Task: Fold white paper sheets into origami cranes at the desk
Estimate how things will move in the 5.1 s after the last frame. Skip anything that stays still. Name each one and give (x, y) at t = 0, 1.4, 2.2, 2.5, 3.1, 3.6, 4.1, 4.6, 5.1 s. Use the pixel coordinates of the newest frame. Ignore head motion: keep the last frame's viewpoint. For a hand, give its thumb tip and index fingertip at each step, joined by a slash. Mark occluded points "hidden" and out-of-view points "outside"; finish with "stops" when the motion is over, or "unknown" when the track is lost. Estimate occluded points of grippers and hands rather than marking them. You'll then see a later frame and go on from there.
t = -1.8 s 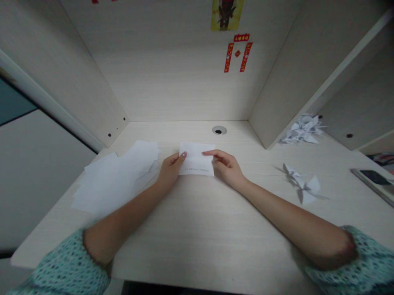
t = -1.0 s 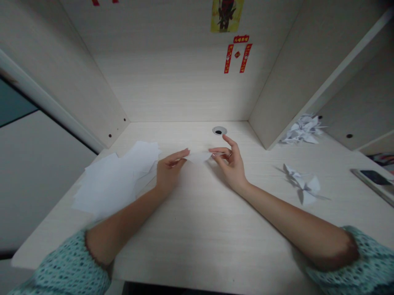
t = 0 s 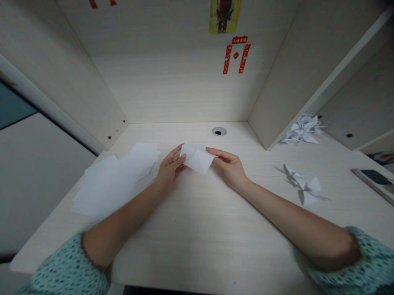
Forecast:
small white origami paper: (198, 158) (193, 157) (198, 163) (203, 164) (204, 164) (201, 162) (200, 162) (199, 168) (196, 170)
left hand: (187, 156)/(184, 145) (182, 154)/(177, 145) (189, 160)/(187, 155) (190, 160)/(189, 158) (200, 169)/(198, 157) (196, 166)/(195, 158) (196, 166)/(196, 157) (197, 165)/(198, 160) (192, 162)/(194, 157)
right hand: (210, 159)/(209, 151) (210, 153)/(203, 159) (204, 164)/(202, 162) (202, 168)/(199, 163) (202, 168)/(199, 164) (212, 158)/(211, 148) (201, 173)/(197, 158) (200, 175)/(195, 160) (198, 179)/(195, 158)

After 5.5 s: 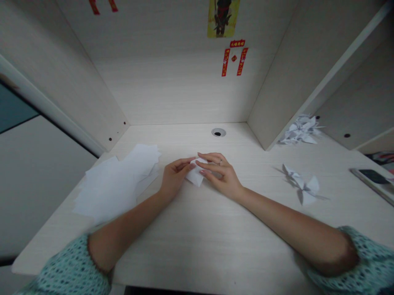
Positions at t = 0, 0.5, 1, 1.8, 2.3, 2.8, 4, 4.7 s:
left hand: (194, 164)/(195, 159) (195, 165)/(195, 159) (195, 166)/(195, 161) (194, 163)/(194, 164) (199, 167)/(197, 165) (199, 168)/(199, 166) (200, 168)/(201, 171) (201, 167)/(201, 171)
right hand: (202, 173)/(195, 164) (199, 180)/(193, 164) (198, 179)/(197, 160) (200, 170)/(204, 174) (201, 167)/(200, 163) (203, 164)/(202, 168) (202, 165)/(206, 172) (206, 161)/(208, 172)

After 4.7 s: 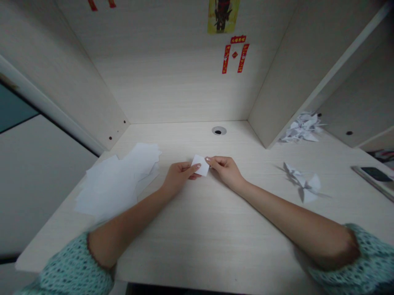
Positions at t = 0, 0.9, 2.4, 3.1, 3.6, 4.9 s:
left hand: (201, 166)/(202, 170) (200, 166)/(200, 173) (198, 163)/(201, 168) (197, 163)/(196, 173) (197, 164)/(192, 179) (189, 161)/(193, 174)
right hand: (206, 159)/(209, 170) (211, 156)/(209, 164) (201, 166)/(202, 171) (206, 161)/(206, 168) (198, 172)/(203, 177) (197, 173)/(202, 179)

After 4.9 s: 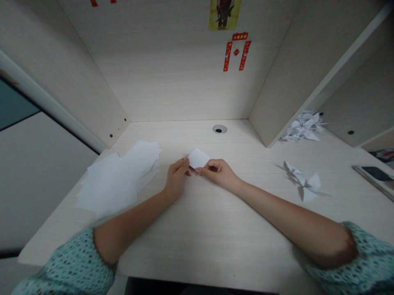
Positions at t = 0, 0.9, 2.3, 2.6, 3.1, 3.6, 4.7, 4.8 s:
small white origami paper: (198, 159) (198, 159) (197, 154) (198, 155) (200, 154) (207, 153) (201, 157) (202, 157)
left hand: (190, 158)/(193, 172) (186, 155)/(195, 160) (193, 157)/(196, 159) (195, 158)/(197, 161) (198, 161)/(199, 163) (194, 158)/(195, 152) (198, 162)/(198, 159) (198, 163)/(198, 158)
right hand: (197, 170)/(202, 176) (197, 171)/(202, 176) (202, 169)/(199, 155) (202, 167)/(200, 155) (204, 163)/(202, 158) (210, 154)/(208, 156) (206, 160)/(203, 156) (206, 159)/(203, 158)

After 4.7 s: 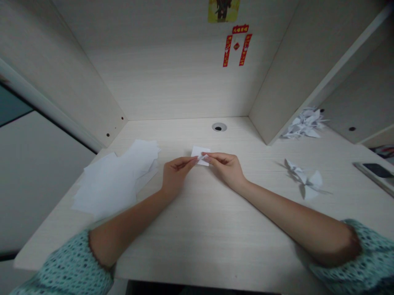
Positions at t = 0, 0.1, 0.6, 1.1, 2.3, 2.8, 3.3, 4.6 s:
left hand: (197, 161)/(197, 158) (198, 162)/(197, 157) (198, 163)/(197, 158) (197, 161)/(195, 156) (200, 164)/(198, 155) (198, 162)/(196, 155) (199, 162)/(198, 156) (194, 157)/(191, 149)
right hand: (206, 159)/(203, 155) (206, 159)/(203, 157) (205, 159)/(204, 157) (205, 159)/(205, 156) (205, 160)/(204, 158) (205, 159)/(205, 157) (206, 159)/(206, 158) (209, 156)/(221, 157)

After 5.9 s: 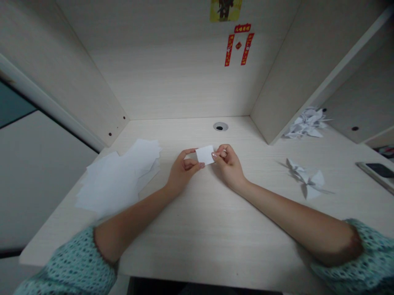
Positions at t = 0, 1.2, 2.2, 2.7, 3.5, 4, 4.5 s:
left hand: (205, 164)/(197, 151) (203, 166)/(201, 150) (200, 161)/(200, 156) (195, 157)/(196, 156) (195, 157)/(196, 156) (198, 160)/(194, 157) (198, 158)/(186, 159)
right hand: (213, 154)/(219, 154) (210, 155)/(205, 155) (205, 162)/(201, 158) (205, 161)/(203, 158) stops

